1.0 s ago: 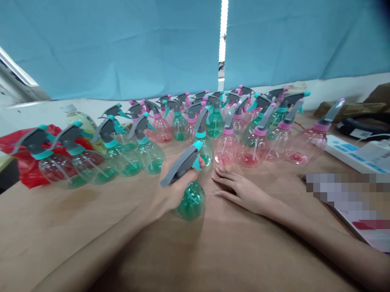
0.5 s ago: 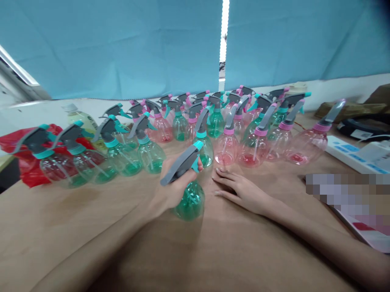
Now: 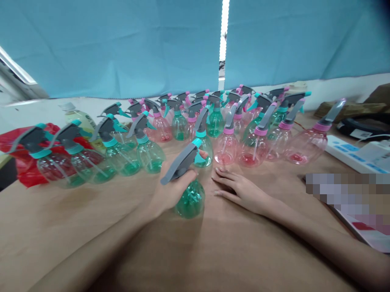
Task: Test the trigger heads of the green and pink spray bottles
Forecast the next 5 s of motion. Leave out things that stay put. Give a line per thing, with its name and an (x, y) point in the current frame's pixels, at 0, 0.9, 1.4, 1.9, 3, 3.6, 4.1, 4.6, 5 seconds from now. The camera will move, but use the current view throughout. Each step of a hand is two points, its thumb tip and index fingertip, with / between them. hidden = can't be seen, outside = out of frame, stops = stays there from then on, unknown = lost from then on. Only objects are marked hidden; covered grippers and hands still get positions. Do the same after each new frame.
green spray bottle: (189, 187) (189, 187) (188, 188) (188, 188) (174, 176) (172, 151) (173, 148) (172, 144) (172, 144)
left hand: (198, 170)/(204, 166) (196, 171)/(203, 164) (195, 172)/(198, 170) (196, 168)/(201, 168) (144, 186)/(155, 173) (145, 185)/(156, 187) (148, 185)/(158, 190) (152, 188)/(160, 192) (153, 189)/(160, 193)
right hand: (217, 194)/(212, 176) (217, 195)/(210, 177) (217, 194)/(211, 177) (217, 196)/(209, 183) (166, 192)/(178, 170) (171, 162)/(179, 140) (171, 157)/(178, 137) (183, 156)/(190, 148) (196, 145)/(208, 129)

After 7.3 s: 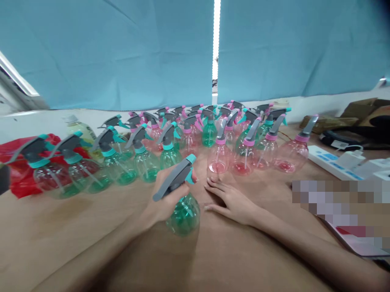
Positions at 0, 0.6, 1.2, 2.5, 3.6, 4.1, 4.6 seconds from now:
left hand: (188, 188)/(194, 183) (192, 185)/(200, 168) (192, 185)/(200, 167) (191, 186)/(196, 179) unknown

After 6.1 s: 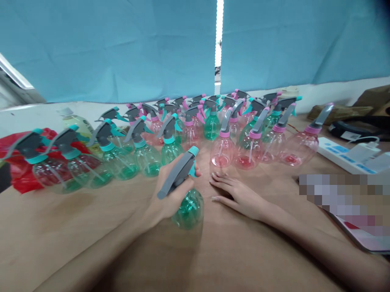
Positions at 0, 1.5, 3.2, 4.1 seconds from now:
left hand: (192, 179)/(197, 173) (195, 179)/(201, 160) (193, 179)/(195, 176) (195, 179)/(201, 160)

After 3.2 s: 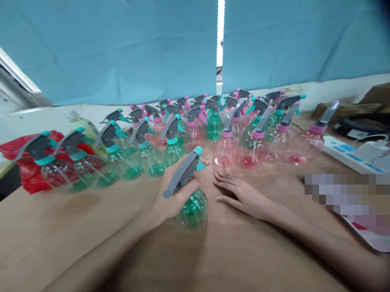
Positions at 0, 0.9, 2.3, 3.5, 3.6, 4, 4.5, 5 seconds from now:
green spray bottle: (191, 194) (192, 193) (191, 195) (194, 180) (197, 171) (200, 152) (199, 145) (199, 143)
left hand: (196, 179)/(198, 175) (199, 179)/(204, 160) (198, 179)/(199, 175) (200, 175)/(195, 157) (195, 176)/(188, 160) (191, 179)/(192, 181) (193, 181)/(195, 185) (196, 184)/(197, 187)
right hand: (218, 201)/(212, 182) (218, 201)/(212, 182) (218, 201)/(212, 181) (192, 193)/(195, 169) (196, 181)/(199, 161) (199, 159)/(205, 152) (198, 154)/(203, 142) (233, 147)/(233, 139)

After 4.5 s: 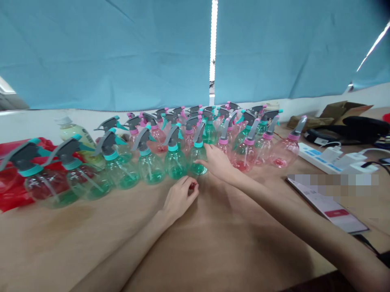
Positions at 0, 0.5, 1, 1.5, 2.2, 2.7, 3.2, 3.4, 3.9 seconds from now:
pink spray bottle: (222, 146) (222, 146) (222, 149) (230, 168) (234, 200) (220, 197) (220, 196) (220, 195) (218, 193)
left hand: (194, 186)/(196, 190) (197, 189)/(198, 192) (196, 188)/(197, 192) (209, 187)/(207, 185) (237, 184)/(244, 168) (225, 179)/(230, 170) (223, 180)/(224, 182) (223, 179)/(227, 180) (222, 178)/(227, 170)
right hand: (198, 160)/(201, 149) (230, 153)/(230, 146) (215, 149)/(221, 138) (224, 172)/(229, 163) (221, 230)/(227, 191) (227, 190)/(223, 183) (223, 187)/(216, 180) stops

